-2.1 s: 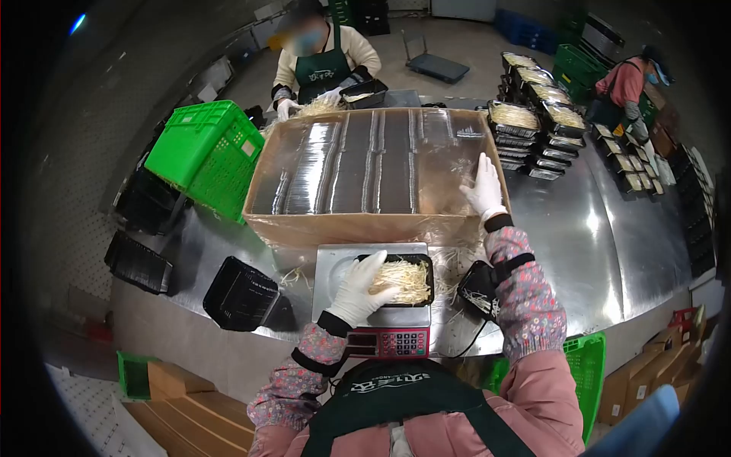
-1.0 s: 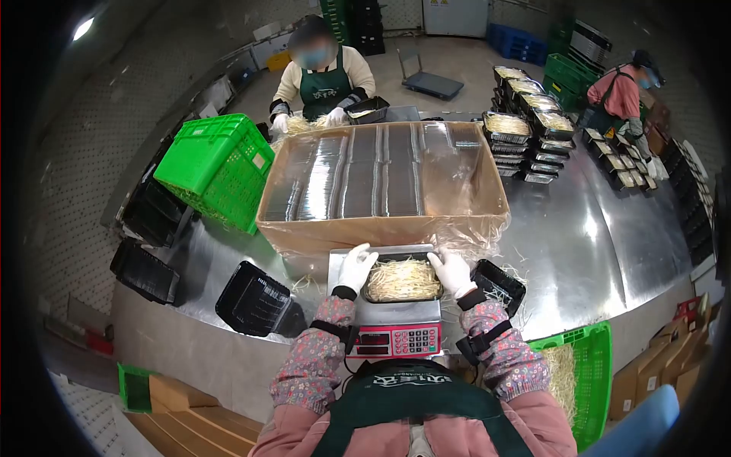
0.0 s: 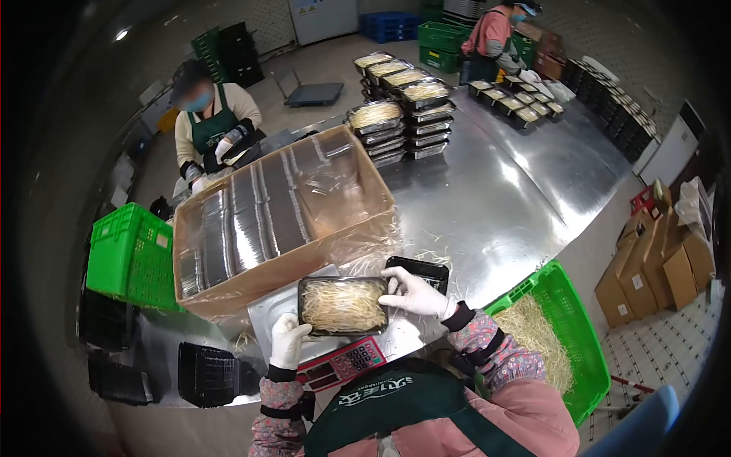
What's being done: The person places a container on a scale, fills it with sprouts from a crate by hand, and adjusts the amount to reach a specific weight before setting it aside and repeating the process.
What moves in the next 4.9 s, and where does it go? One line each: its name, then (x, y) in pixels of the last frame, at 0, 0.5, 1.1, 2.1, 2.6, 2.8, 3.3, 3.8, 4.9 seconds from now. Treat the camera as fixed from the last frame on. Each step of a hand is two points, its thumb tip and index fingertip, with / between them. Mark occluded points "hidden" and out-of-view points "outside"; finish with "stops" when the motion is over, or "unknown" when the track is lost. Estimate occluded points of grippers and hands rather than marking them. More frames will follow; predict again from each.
black plastic tray: (343, 305) (494, 194) (490, 178) stops
clear plastic lid: (343, 305) (494, 192) (491, 174) stops
black plastic tray: (417, 278) (417, 278) (417, 279) (416, 267) (423, 262) stops
left hand: (310, 323)/(300, 322) (361, 299)/(358, 285) (414, 308)/(422, 285) (424, 291)/(427, 277) (515, 393)/(542, 378) (514, 404)/(539, 390) (522, 351)/(541, 329) (485, 355)/(496, 357) (538, 329)/(545, 314)
right hand: (383, 299)/(384, 280) (500, 204)/(501, 205) (503, 195)/(503, 192) (608, 395)/(609, 385) (522, 414)/(551, 391) (519, 416)/(539, 392) (548, 359)/(559, 342) (507, 385)/(506, 376) (537, 332)/(547, 327)

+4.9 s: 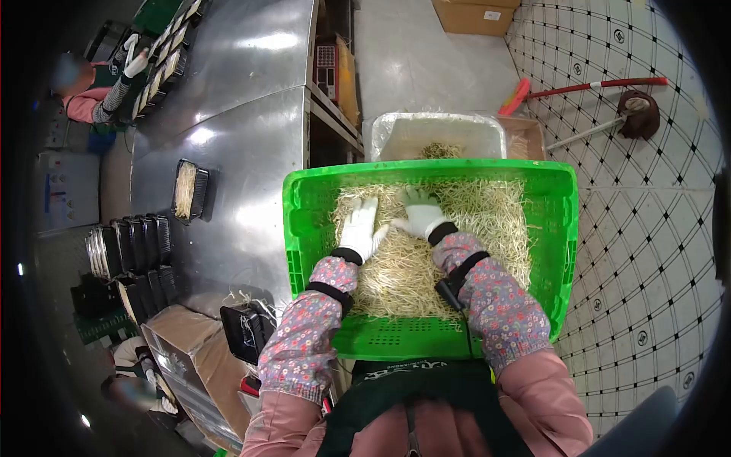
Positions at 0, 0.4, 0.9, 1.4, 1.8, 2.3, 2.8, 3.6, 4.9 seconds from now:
black plastic tray: (246, 331) (246, 331) (246, 331) (246, 331) (246, 331) (247, 327) (253, 338) (265, 426) (261, 442)
handful of bean sprouts: hidden hidden (393, 263) (389, 244) (378, 260) (380, 237) (391, 273) (265, 437) (264, 435)
left hand: (387, 228)/(375, 201) (379, 320)/(382, 267) (370, 295)/(364, 267) (357, 292)/(353, 264) (238, 348)/(226, 337) (250, 359)/(246, 357) (247, 367)/(250, 370) (270, 443)/(259, 439) (267, 450)/(254, 451)
right hand: (395, 223)/(404, 193) (424, 296)/(408, 265) (430, 241)/(428, 236) (396, 233)/(404, 206) (375, 301)/(372, 249) (384, 260)/(381, 221) (406, 293)/(394, 245) (266, 438)/(252, 440) (234, 403)/(234, 396)

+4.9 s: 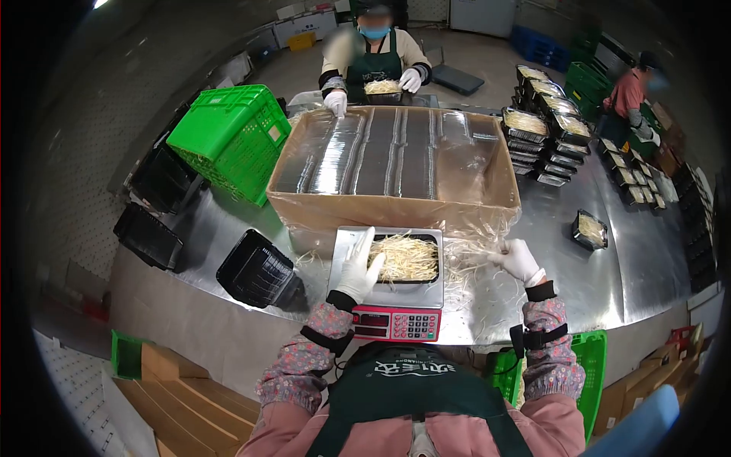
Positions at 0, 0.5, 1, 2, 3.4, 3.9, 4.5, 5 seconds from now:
black plastic tray: (403, 258) (398, 259) (398, 259) (402, 262) (369, 252) (405, 261) stops
handful of bean sprouts: (404, 258) (404, 258) (404, 258) (412, 263) (379, 254) (415, 261) (421, 260) (410, 260)
pinch of bean sprouts: (485, 255) (471, 233) (424, 248) hidden hidden hidden hidden hidden
left hand: (381, 257)/(371, 231) (316, 246)/(315, 231) (327, 260)/(323, 243) (413, 278)/(407, 244) (379, 266)/(369, 236) (417, 275)/(407, 242) (412, 266)/(416, 247) (337, 261)/(335, 245)
right hand: (490, 259)/(496, 262) (484, 239)/(486, 239) (421, 260)/(420, 239) (465, 246)/(469, 244) (435, 244)/(448, 222) (434, 241)/(449, 217) (453, 169)/(468, 148) (482, 148)/(483, 147)

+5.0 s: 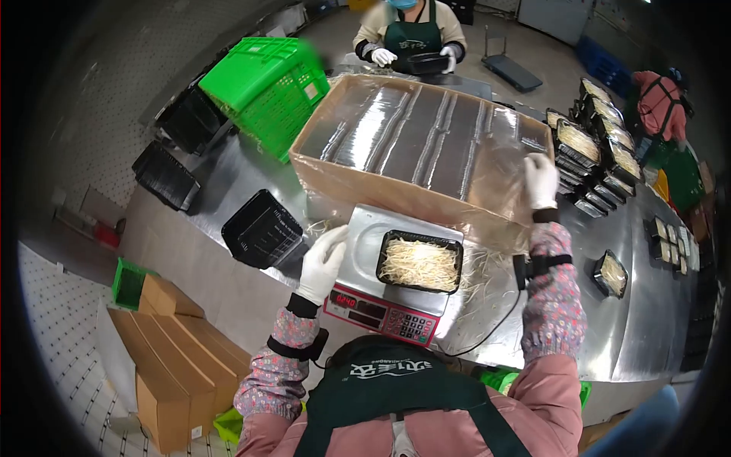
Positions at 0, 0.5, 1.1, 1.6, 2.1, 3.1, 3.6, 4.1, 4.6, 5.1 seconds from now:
black plastic tray: (420, 263) (420, 263) (414, 263) (414, 264) (468, 293) (625, 270) stops
clear plastic lid: (533, 139) (419, 259) (415, 259) (415, 263) (472, 294) (624, 268) stops
black plastic tray: (262, 230) (262, 230) (262, 230) (262, 230) (262, 230) (262, 230) (262, 230) (261, 227) (283, 172) (515, 297)
handful of bean sprouts: (420, 263) (420, 263) (413, 264) (414, 265) (465, 293) (623, 270) (627, 264) stops
left hand: (342, 247)/(344, 229) (386, 258)/(391, 242) (384, 244)/(387, 238) (375, 267)/(375, 263) (421, 279)/(416, 272) (442, 254)/(444, 249) (356, 252)/(351, 243) (270, 238)/(261, 229) (294, 193)/(286, 190) (507, 311)/(513, 313)
right hand: (529, 159)/(530, 158) (461, 280)/(481, 236) (451, 247)/(455, 250) (448, 280)/(454, 284) (499, 298)/(506, 277) (615, 287)/(613, 292) (607, 285)/(604, 288) (589, 276)/(584, 270) (388, 333)/(390, 303) (461, 384)/(471, 375)

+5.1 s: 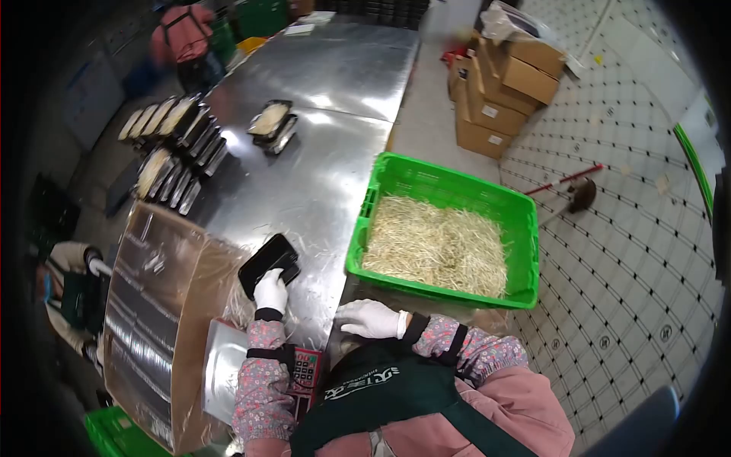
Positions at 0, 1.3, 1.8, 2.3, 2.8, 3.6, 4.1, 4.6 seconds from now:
left hand: (279, 278)/(281, 270) (398, 259)/(394, 251) (400, 220)/(399, 201) (397, 226)/(399, 212) (411, 209)/(406, 199) (409, 275)/(396, 253) (397, 257)/(394, 245) (387, 267)/(396, 241)
right hand: (345, 329)/(338, 317) (413, 277)/(397, 269) (416, 225)/(423, 212) (415, 224)/(416, 217) (423, 207)/(422, 206) (422, 269)/(419, 248) (431, 255)/(423, 241) (425, 257)/(414, 237)

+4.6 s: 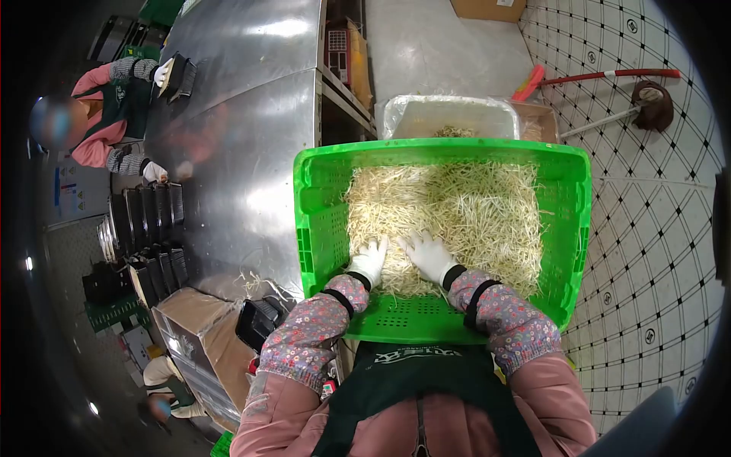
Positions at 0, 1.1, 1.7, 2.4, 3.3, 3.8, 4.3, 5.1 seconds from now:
black plastic tray: (260, 322) (260, 322) (260, 322) (260, 322) (266, 310) (241, 332) (266, 382) (278, 400)
handful of bean sprouts: (396, 257) (406, 244) (400, 235) (388, 245) (409, 232) (344, 266) (259, 412) (271, 417)
left hand: (377, 277)/(382, 236) (393, 259)/(394, 210) (382, 265)/(389, 238) (228, 323)/(220, 314) (259, 334)/(256, 336) (228, 368)/(212, 370) (263, 415)/(248, 408) (275, 420)/(260, 417)
right hand: (420, 258)/(399, 237) (427, 247)/(418, 213) (413, 236)/(403, 214) (391, 270)/(377, 226) (412, 251)/(409, 210) (374, 277)/(348, 236) (260, 408)/(251, 408) (273, 414)/(257, 410)

